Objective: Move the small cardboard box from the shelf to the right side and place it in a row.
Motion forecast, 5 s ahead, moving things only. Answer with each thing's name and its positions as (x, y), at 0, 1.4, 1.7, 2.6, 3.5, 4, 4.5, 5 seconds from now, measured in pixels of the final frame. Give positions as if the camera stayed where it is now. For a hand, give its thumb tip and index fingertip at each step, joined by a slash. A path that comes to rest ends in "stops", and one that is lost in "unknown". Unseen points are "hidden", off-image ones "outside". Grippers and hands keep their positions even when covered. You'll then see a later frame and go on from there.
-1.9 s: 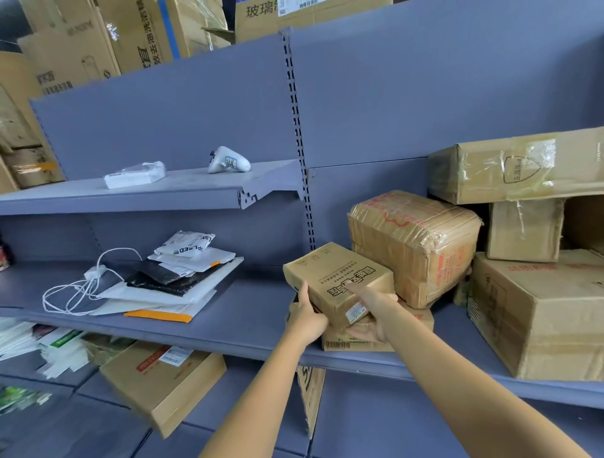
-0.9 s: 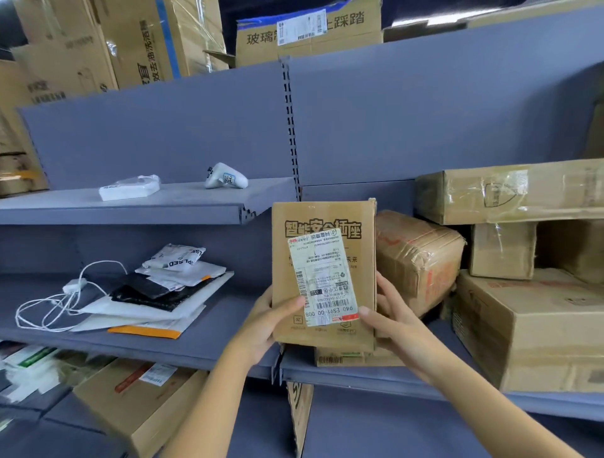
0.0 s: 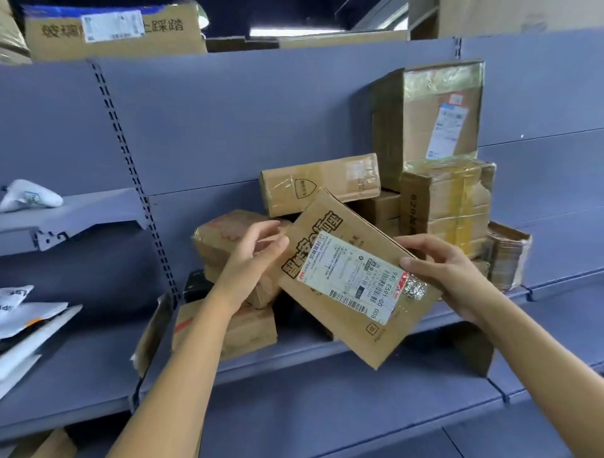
small flat brown cardboard box with black print: (354, 277) outside outside outside (574, 229) (577, 234) (531, 224) (496, 214)
left hand: (290, 236)/(286, 219) outside outside outside (557, 249)/(540, 244) (573, 253)/(552, 244) (530, 239)/(509, 234) (497, 228)/(483, 224)
right hand: (395, 267)/(389, 246) outside outside outside (591, 239)/(581, 220) (599, 253)/(585, 238) (557, 251)/(539, 233) (519, 236)/(504, 222)

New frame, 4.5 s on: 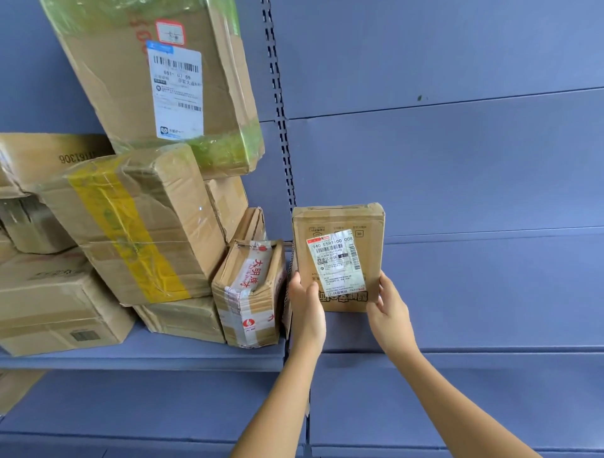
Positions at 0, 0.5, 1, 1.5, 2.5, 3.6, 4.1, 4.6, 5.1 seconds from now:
small flat brown cardboard box with black print: (339, 257) (336, 225) (331, 217) (330, 214) (334, 207) hidden hidden hidden hidden
left hand: (313, 281)/(306, 265) (320, 248)/(316, 237) (324, 239)/(319, 227) (325, 240)/(304, 228) (312, 221)/(307, 238) outside outside outside outside
right hand: (373, 304)/(365, 270) (368, 263)/(358, 238) (361, 257)/(365, 227) (358, 255)/(363, 225) (346, 223)/(343, 230) outside outside outside outside

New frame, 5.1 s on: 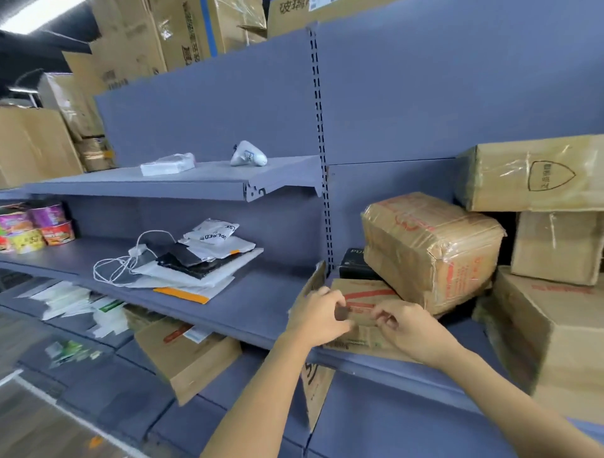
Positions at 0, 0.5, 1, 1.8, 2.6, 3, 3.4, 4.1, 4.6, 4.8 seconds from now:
cardboard box with red stripe: (363, 316) (363, 316) (377, 316) (367, 323) (335, 324) (331, 322) (319, 283) (336, 262) (332, 250) (338, 249)
tape-wrapped cardboard box with red print: (431, 251) (431, 251) (417, 247) (411, 243) (410, 242) (410, 240) (416, 241) (421, 239) (419, 264) (412, 295)
left hand: (352, 316)/(346, 301) (408, 337)/(390, 305) (387, 349)/(384, 297) (373, 359)/(385, 304) (336, 368)/(351, 308) (331, 358)/(345, 302) (304, 299)/(293, 249) (282, 250)/(302, 244) (275, 241)/(302, 238) (281, 241)/(307, 235)
right hand: (381, 320)/(370, 319) (438, 318)/(435, 313) (414, 290)/(451, 269) (400, 284)/(438, 262) (385, 278)/(440, 252) (384, 268)/(445, 243) (393, 269)/(452, 238) (395, 271)/(461, 226) (419, 310)/(473, 249) (417, 335)/(453, 268)

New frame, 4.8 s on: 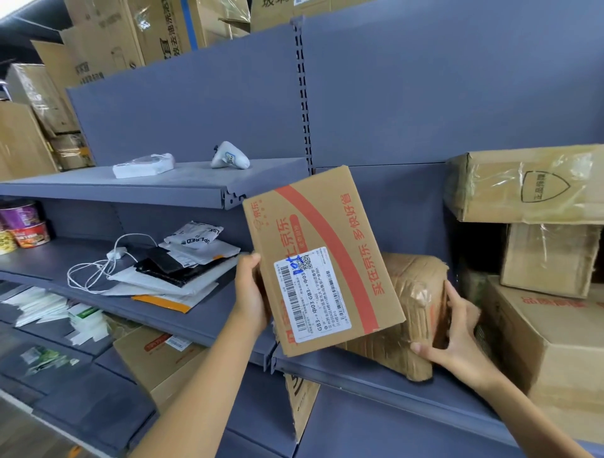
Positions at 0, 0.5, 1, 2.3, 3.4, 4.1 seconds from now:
cardboard box with red stripe: (324, 261) (336, 245) (381, 277) hidden hidden outside
tape-wrapped cardboard box with red print: (401, 316) (402, 330) stops
left hand: (262, 253)/(291, 246) (280, 223)/(304, 229) (292, 184)/(322, 198) unknown
right hand: (406, 352)/(443, 279) (431, 270)/(419, 235) (420, 232)/(411, 189) unknown

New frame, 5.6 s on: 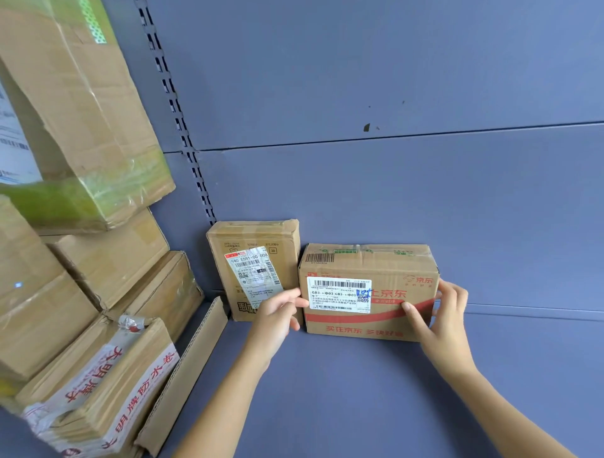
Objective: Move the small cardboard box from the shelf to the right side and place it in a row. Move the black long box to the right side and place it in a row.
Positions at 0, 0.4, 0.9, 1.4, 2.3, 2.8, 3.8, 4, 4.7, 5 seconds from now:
left hand: (288, 303)/(302, 287) (285, 303)/(299, 302) (296, 313)/(310, 316) (259, 330)/(276, 328) outside outside outside outside outside outside
right hand: (403, 303)/(425, 278) (382, 318)/(382, 316) (363, 324)/(353, 318) (306, 340)/(293, 317) outside outside outside outside outside outside

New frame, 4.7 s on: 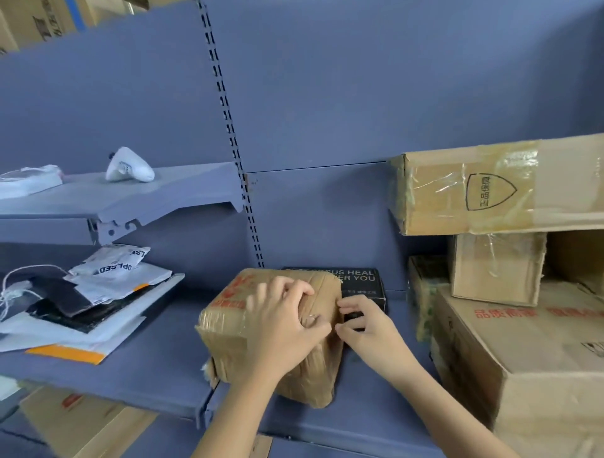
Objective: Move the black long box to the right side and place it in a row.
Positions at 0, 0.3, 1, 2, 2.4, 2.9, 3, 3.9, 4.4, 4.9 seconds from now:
long black box with gold lettering: (354, 287) (354, 287) (347, 297) (330, 269) (311, 208) (283, 219) (279, 220) (276, 284) (349, 385) (593, 383)
left hand: (324, 315)/(315, 292) (329, 305)/(318, 290) (329, 309)/(316, 292) (329, 313)/(316, 297) (331, 318)/(317, 302) (300, 295)/(299, 286) (279, 291)/(275, 280) (197, 266)/(227, 271) (232, 456)/(306, 403) unknown
right hand: (336, 324)/(336, 303) (368, 316)/(373, 296) (359, 283)/(366, 294) (360, 247)/(367, 259) (358, 197)/(366, 212) (328, 228)/(328, 230) (323, 235)/(321, 234) outside/(390, 317) unknown

